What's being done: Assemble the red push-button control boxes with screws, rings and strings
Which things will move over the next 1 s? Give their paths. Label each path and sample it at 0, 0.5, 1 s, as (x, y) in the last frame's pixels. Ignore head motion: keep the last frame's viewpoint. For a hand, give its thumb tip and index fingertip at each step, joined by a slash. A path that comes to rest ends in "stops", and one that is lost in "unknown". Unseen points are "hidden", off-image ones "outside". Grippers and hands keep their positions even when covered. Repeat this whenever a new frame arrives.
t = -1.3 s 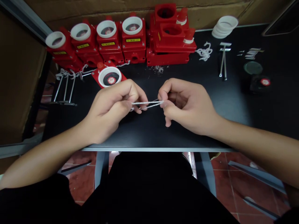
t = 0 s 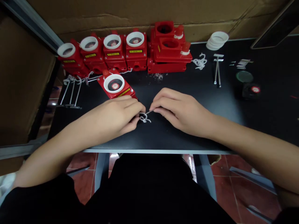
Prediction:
white string: (145, 117) (150, 124) (149, 122)
left hand: (136, 115)/(143, 118) (140, 121)/(130, 130) (144, 124)/(134, 128)

